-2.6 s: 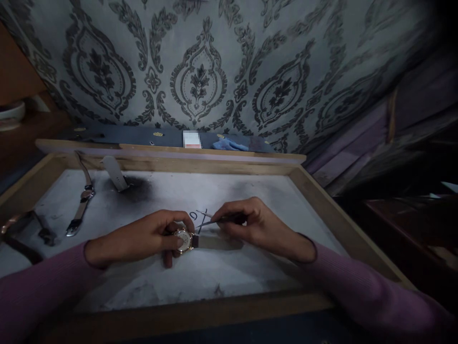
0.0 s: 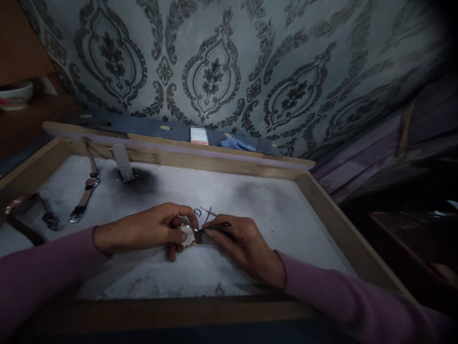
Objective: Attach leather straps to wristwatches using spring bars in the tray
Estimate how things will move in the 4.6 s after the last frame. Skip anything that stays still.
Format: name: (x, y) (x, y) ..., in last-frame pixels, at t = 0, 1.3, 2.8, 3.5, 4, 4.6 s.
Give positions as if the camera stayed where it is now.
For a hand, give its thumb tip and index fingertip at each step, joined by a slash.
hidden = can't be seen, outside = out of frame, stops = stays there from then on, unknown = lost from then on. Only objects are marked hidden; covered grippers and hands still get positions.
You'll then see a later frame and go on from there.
left hand: (197, 241)/(197, 236) (200, 239)/(198, 236) (198, 235)/(198, 232) (200, 233)/(202, 230) (201, 231)/(200, 227) (199, 244)/(193, 233)

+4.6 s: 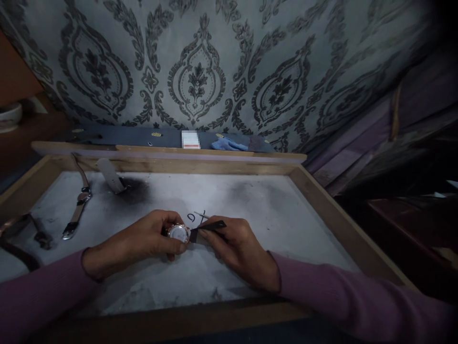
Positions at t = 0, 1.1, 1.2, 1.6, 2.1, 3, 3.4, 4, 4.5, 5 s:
brown leather strap piece: (201, 238) (197, 240) (197, 240) (197, 241) (197, 245) (198, 249) (200, 242) (201, 240) (200, 239) (198, 237)
flat black metal tool: (210, 226) (206, 227) (206, 227) (207, 232) (207, 235) (208, 238) (212, 232) (211, 233) (211, 231) (210, 228)
left hand: (189, 251)/(185, 240) (192, 243)/(185, 230) (192, 243)/(184, 231) (190, 245)/(185, 232) (191, 249)/(186, 235) (194, 263)/(186, 247) (197, 244)/(188, 248) (200, 243)/(189, 251) (196, 243)/(194, 247) (192, 243)/(191, 246)
right hand: (202, 230)/(196, 238) (199, 230)/(192, 237) (198, 230)/(190, 237) (199, 234)/(192, 242) (199, 239)/(190, 244) (201, 242)/(190, 246) (204, 234)/(194, 241) (204, 234)/(194, 239) (203, 234)/(193, 238) (202, 230)/(191, 232)

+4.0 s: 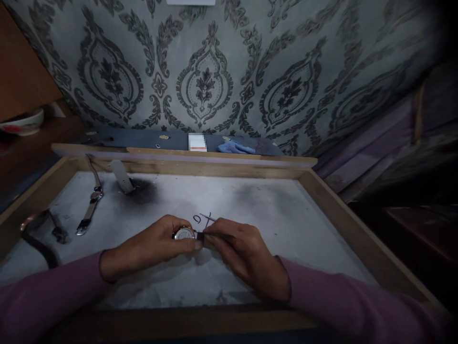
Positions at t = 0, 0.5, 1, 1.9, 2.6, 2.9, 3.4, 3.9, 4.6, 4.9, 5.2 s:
flat black metal tool: (218, 235) (217, 233) (216, 230) (215, 232) (222, 217) (221, 215) (221, 216) (222, 215) (219, 225) stops
left hand: (206, 245)/(195, 252) (202, 244)/(200, 248) (198, 244)/(197, 248) (202, 239)/(194, 248) (204, 242)/(201, 243) (202, 245)/(193, 244) (201, 248)/(195, 243) (204, 246)/(196, 245) (190, 246)/(179, 250) stops
right hand: (210, 236)/(200, 241) (209, 236)/(199, 239) (209, 232)/(197, 234) (210, 232)/(198, 235) (211, 222)/(206, 229) (211, 222)/(209, 231) (211, 221)/(204, 227) (213, 220)/(205, 227) (211, 224)/(201, 226) stops

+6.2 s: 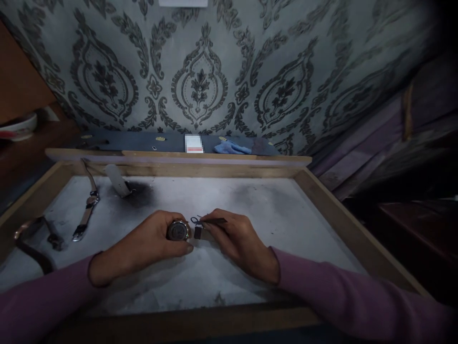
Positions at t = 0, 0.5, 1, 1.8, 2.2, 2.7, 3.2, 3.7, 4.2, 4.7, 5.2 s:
gold round wristwatch: (178, 231) (182, 223) (182, 224) (179, 222) (185, 224) (188, 226) (189, 230) stops
brown leather strap piece: (205, 235) (205, 235) (205, 235) (211, 238) (215, 219) (212, 220) (213, 224) (213, 227) stops
left hand: (192, 248)/(186, 244) (201, 237)/(189, 238) (201, 241)/(191, 241) (202, 234)/(182, 235) (200, 232)/(187, 241) (203, 234)/(193, 247) (195, 240)/(188, 248) (189, 238)/(179, 248) stops
right hand: (206, 224)/(198, 226) (207, 224)/(198, 229) (208, 221)/(216, 235) (201, 237)/(194, 237) (212, 217)/(205, 211) (210, 220)/(203, 214) (212, 224)/(201, 222) (213, 226)/(201, 224) (214, 227)/(201, 226) stops

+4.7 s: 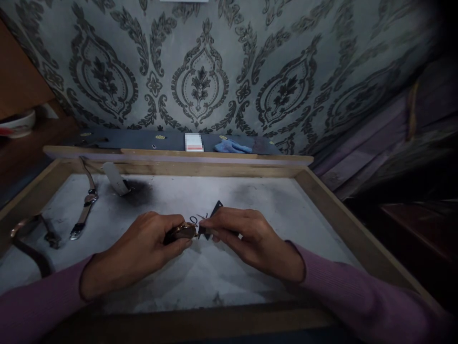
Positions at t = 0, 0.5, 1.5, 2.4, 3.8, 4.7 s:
gold round wristwatch: (186, 230) (186, 232) (187, 231) (187, 235) (183, 237) (185, 240)
brown leather strap piece: (210, 230) (210, 231) (209, 232) (208, 240) stops
left hand: (187, 237)/(175, 248) (186, 237)/(174, 248) (191, 240)/(183, 251) (190, 239)/(185, 247) (186, 239)/(188, 239) (185, 241)/(194, 243)
right hand: (213, 229)/(197, 229) (212, 227)/(197, 228) (210, 232)/(195, 231) (207, 238)/(201, 243) (203, 240)/(195, 244) (202, 240)/(195, 246)

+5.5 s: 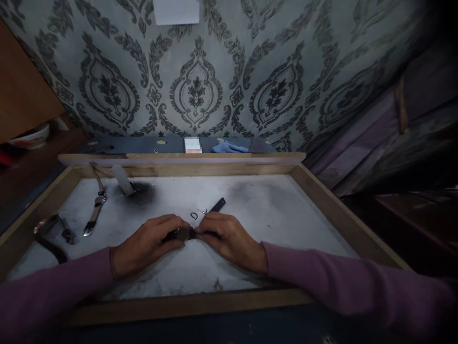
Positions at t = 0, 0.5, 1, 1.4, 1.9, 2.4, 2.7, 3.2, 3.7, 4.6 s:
brown leather strap piece: (205, 234) (204, 233) (201, 233) (201, 236) (200, 234) (202, 235) (214, 237) (214, 237) (204, 236) (200, 234)
flat black metal tool: (215, 208) (215, 208) (215, 208) (215, 208) (215, 208) (215, 208) (212, 213) (215, 218) (204, 227) (197, 228)
right hand: (198, 233)/(194, 238) (197, 232)/(193, 236) (197, 232)/(190, 236) (196, 232)/(192, 237) (197, 232)/(193, 240) (200, 228)/(194, 233) (213, 211)/(207, 206) (213, 218)/(217, 218) (207, 222)/(202, 229) (199, 223)/(197, 233)

